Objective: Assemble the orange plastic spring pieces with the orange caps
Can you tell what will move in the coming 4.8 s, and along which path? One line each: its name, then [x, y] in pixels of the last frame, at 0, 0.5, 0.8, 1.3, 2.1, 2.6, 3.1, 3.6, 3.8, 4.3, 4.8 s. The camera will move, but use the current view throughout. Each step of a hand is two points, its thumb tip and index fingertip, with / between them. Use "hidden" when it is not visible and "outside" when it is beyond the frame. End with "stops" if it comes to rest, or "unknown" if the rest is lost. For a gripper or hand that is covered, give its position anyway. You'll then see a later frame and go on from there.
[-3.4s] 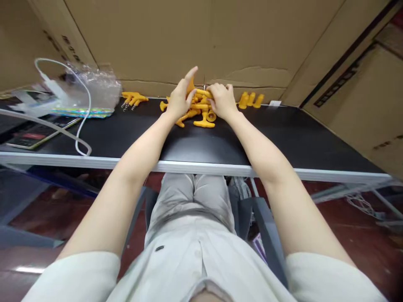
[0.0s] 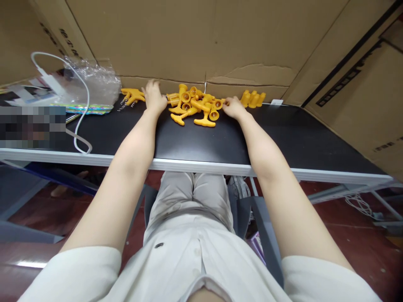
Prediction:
orange T-handle corkscrew: [225, 102] [212, 86] [202, 73] [191, 80] [188, 88] [188, 93] [159, 75] [135, 92] [142, 95] stops
orange plastic cap: hidden hidden [215, 87] [208, 86] [203, 92] [204, 94] [223, 88] [247, 87] [256, 87] [265, 101] [263, 102]
left hand: [175, 91]/[168, 87] [195, 98]/[201, 86] [194, 97]/[198, 75] [194, 93]/[197, 83] [188, 99]/[194, 91] [189, 98]/[192, 93] [169, 81]/[167, 81] [161, 98]/[153, 89] [161, 100]/[153, 94] [154, 100]/[147, 97] [147, 99]/[144, 99]

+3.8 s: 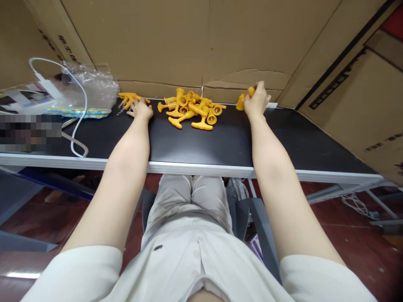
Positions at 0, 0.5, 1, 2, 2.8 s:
orange plastic cap: [251, 91] [261, 104] [259, 105] [255, 105] [255, 105]
orange plastic cap: [217, 110] [217, 110] [217, 110] [215, 107] [199, 90]
left hand: [158, 104]/[151, 97] [152, 103]/[144, 100] [145, 103]/[141, 102] [150, 99]/[146, 105] [185, 96]/[188, 82]
right hand: [251, 91]/[247, 87] [259, 106]/[262, 103] [255, 110]/[256, 108] [210, 104]/[216, 107] [200, 96]/[196, 82]

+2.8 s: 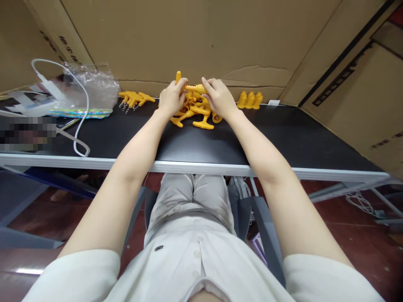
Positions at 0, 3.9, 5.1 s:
orange T-handle corkscrew: [179, 82] [147, 98] [149, 100]
orange T-handle corkscrew: hidden [213, 108] [224, 84]
orange plastic cap: hidden [216, 117] [231, 94]
left hand: [186, 95]/[189, 81] [170, 95]/[152, 109] [214, 128]/[216, 111]

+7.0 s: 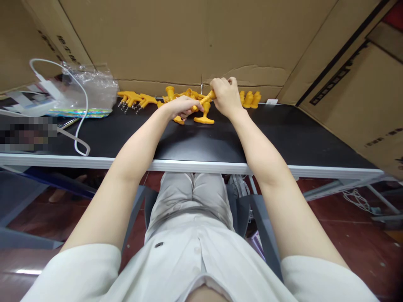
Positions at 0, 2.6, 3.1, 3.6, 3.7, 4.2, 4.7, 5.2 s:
orange T-handle corkscrew: [194, 107] [147, 98] [149, 98] [149, 97] [152, 97] [148, 98] stops
orange plastic cap: [210, 96] hidden hidden [248, 98] [247, 103] stops
orange T-handle corkscrew: hidden hidden hidden hidden hidden [201, 104] [206, 89] [195, 92]
left hand: [200, 110]/[199, 112] [156, 108]/[153, 106] [151, 108]/[152, 104] [165, 98]/[154, 104] [170, 97]/[157, 99] [189, 110]/[183, 92] [191, 124]/[186, 89] [196, 106]/[201, 88]

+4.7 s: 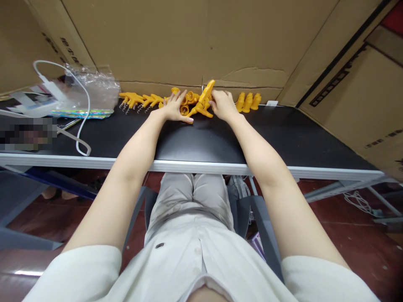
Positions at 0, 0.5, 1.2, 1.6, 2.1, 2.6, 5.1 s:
orange T-handle corkscrew: [207, 91] [196, 93] [189, 99] [188, 100] [189, 104] [185, 101] [143, 85]
orange plastic cap: [203, 102] [203, 100] [207, 97] [207, 98] [205, 103] [248, 82] [259, 106]
left hand: [192, 125]/[187, 91] [197, 107]/[202, 89] [193, 104]/[195, 96] [192, 105]/[194, 98] [192, 109]/[193, 106] [187, 105]/[187, 103] [163, 94]/[159, 95]
right hand: [209, 102]/[206, 100] [204, 102]/[203, 104] [212, 99]/[205, 91] [208, 99]/[204, 93] [208, 107]/[204, 101] [245, 85]/[247, 80] [225, 110]/[230, 107]

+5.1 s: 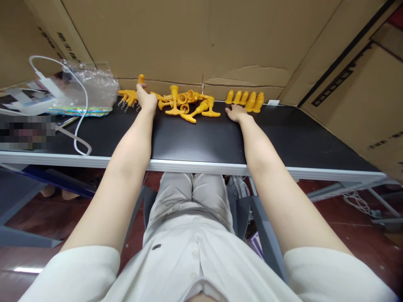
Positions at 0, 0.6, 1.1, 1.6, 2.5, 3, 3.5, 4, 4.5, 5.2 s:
orange T-handle corkscrew: [142, 83] [138, 88] [137, 93] stops
orange T-handle corkscrew with cap: [210, 109] [210, 109] [210, 109] [210, 109] [210, 110] [200, 89] [200, 97] stops
left hand: [162, 92]/[158, 94] [150, 95]/[142, 96] [156, 90]/[144, 104] unknown
right hand: [226, 109]/[231, 106] [226, 109]/[233, 106] [226, 109]/[230, 107] [227, 110]/[228, 108] [216, 109]/[210, 109] [207, 91]/[202, 90] [207, 97]/[204, 91] [206, 97]/[204, 91] [208, 97]/[205, 90] [208, 96]/[207, 87]

